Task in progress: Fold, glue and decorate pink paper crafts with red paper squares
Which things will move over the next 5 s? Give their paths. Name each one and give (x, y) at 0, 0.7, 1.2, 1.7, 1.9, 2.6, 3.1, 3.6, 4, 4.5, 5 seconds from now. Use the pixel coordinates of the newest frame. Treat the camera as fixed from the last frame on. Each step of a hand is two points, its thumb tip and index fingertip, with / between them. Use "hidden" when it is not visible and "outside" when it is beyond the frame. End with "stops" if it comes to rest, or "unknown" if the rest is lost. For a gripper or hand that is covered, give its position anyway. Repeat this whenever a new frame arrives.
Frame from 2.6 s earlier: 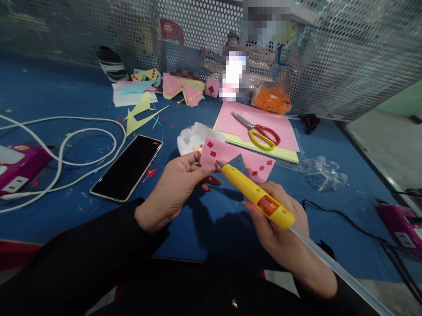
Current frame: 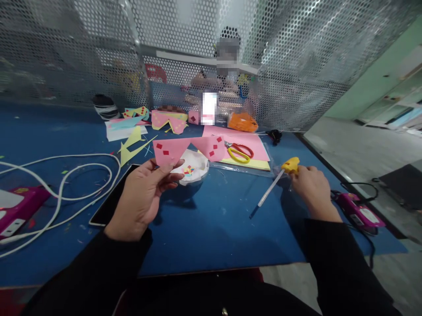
pink paper glasses with red diamonds: (189, 143) (169, 135) (165, 134) (168, 134) stops
left hand: (180, 162)/(175, 158) (160, 156)/(159, 152) (156, 157)/(155, 154) (159, 157)/(159, 154) stops
right hand: (290, 171)/(297, 178) (229, 161)/(223, 156) (190, 171)/(185, 175) (190, 173)/(188, 176) (190, 174)/(187, 176) (191, 172)/(187, 175) (184, 169)/(187, 169) (188, 165)/(185, 166) (186, 165)/(186, 163) stops

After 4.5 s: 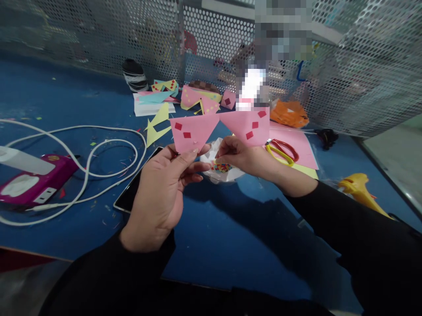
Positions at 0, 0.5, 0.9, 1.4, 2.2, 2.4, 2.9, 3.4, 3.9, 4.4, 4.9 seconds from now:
pink paper glasses with red diamonds: (218, 118) (218, 118) (217, 117) (217, 118) (221, 121) (222, 120) (222, 119) (221, 120) (218, 119) (267, 151) (284, 189)
left hand: (202, 147)/(199, 141) (200, 148)/(198, 140) (200, 147)/(198, 140) (199, 148)/(196, 140) (203, 149)/(201, 144) (204, 150)/(201, 144) (204, 151)/(200, 144) (202, 149)/(200, 144) (201, 147)/(197, 141) (246, 165)/(234, 165) (277, 197)/(269, 195)
right hand: (217, 160)/(222, 157) (218, 160)/(224, 156) (214, 154)/(220, 158) (223, 138)/(220, 150) (220, 170)/(215, 172) (219, 170)/(214, 172) (221, 169)/(214, 172) (221, 166)/(217, 169) (227, 159)/(227, 162) (307, 197)/(305, 206) (290, 192)/(288, 200)

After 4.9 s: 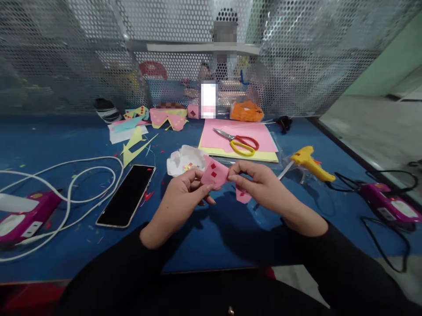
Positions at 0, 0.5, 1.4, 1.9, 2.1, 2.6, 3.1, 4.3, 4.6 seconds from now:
pink paper glasses with red diamonds: (226, 175) (226, 175) (220, 176) (216, 175) (216, 174) (220, 174) (232, 174) (222, 174) (221, 174)
left hand: (218, 182)/(216, 182) (213, 186)/(209, 188) (218, 188)/(220, 188) (218, 187)/(218, 194) (217, 187)/(217, 191) (214, 185)/(214, 187) (215, 184)/(216, 187) (217, 187)/(218, 190) (217, 187)/(218, 190)
right hand: (230, 176)/(233, 182) (229, 174)/(233, 182) (229, 177)/(227, 181) (220, 190)/(217, 197) (220, 191)/(216, 198) (230, 184)/(219, 184) (256, 158)/(250, 161) (221, 186)/(221, 188) (222, 186)/(221, 188)

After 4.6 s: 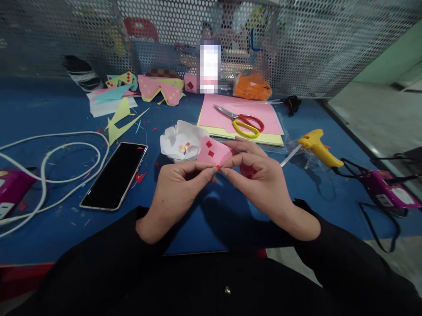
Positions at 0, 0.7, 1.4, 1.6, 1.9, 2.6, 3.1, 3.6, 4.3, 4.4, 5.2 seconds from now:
pink paper glasses with red diamonds: (224, 154) (225, 154) (226, 154) (228, 158) (229, 157) (226, 156) (225, 155) (226, 154) (227, 163) stops
small red paper square: (218, 168) (219, 167) (223, 167) (227, 164) (226, 165) (222, 168) (220, 168) (221, 168) hidden hidden hidden
left hand: (218, 168)/(220, 172) (219, 170)/(220, 171) (222, 171)/(222, 173) (224, 174)/(223, 179) (220, 167)/(211, 178) (220, 166)/(222, 175) stops
right hand: (224, 168)/(223, 170) (222, 170)/(222, 169) (229, 166)/(226, 168) (229, 162)/(231, 167) (229, 163)/(231, 168) (229, 166)/(225, 170) (226, 168)/(225, 171) (225, 167)/(227, 172) (233, 163)/(231, 161) stops

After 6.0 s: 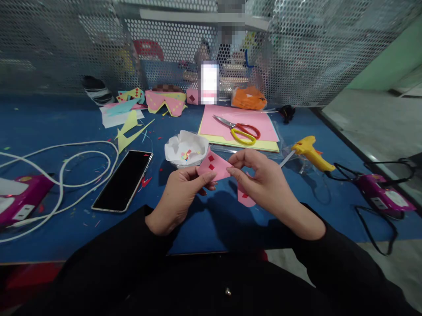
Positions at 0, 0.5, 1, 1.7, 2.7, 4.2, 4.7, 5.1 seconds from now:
pink paper glasses with red diamonds: (225, 168) (225, 171) (231, 162) (233, 171) (165, 107) (161, 104) (163, 107) (163, 107)
left hand: (220, 172)/(215, 179) (219, 171)/(215, 182) (183, 174)/(183, 183) (223, 171)/(217, 174) (155, 104)/(157, 104) (144, 100)/(145, 94) (146, 103)/(147, 103) (148, 106)/(145, 105)
right hand: (231, 168)/(231, 167) (234, 167)/(233, 169) (240, 163)/(239, 162) (236, 169)/(232, 146) (218, 187)/(206, 176) (175, 111)/(177, 105) (176, 109)/(178, 102) (176, 107)/(177, 100)

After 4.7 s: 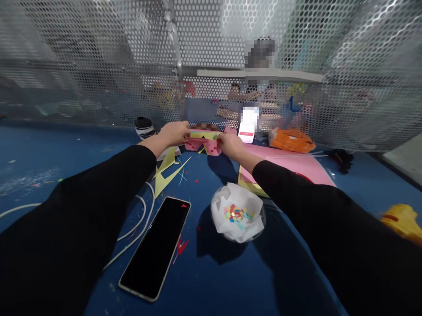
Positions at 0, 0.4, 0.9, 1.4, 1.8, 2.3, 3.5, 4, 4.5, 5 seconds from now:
pink paper glasses with red diamonds: (203, 144) (203, 144) (203, 145) (203, 137) (203, 135) (207, 137) stops
red and yellow scissors: (284, 178) (284, 178) (284, 178) (284, 178) (284, 178) (284, 178) (298, 165) (313, 167) (307, 170) (301, 174)
pink paper sheet: (293, 164) (293, 164) (293, 164) (293, 164) (293, 164) (293, 164) (293, 164) (278, 166) (284, 197) (294, 262)
left hand: (188, 140)/(189, 140) (189, 142)/(186, 141) (191, 146)/(193, 140) (193, 135)/(194, 128) (195, 139)/(194, 132) (193, 138)/(193, 129) (290, 171)/(283, 160) (286, 168)/(274, 161) unknown

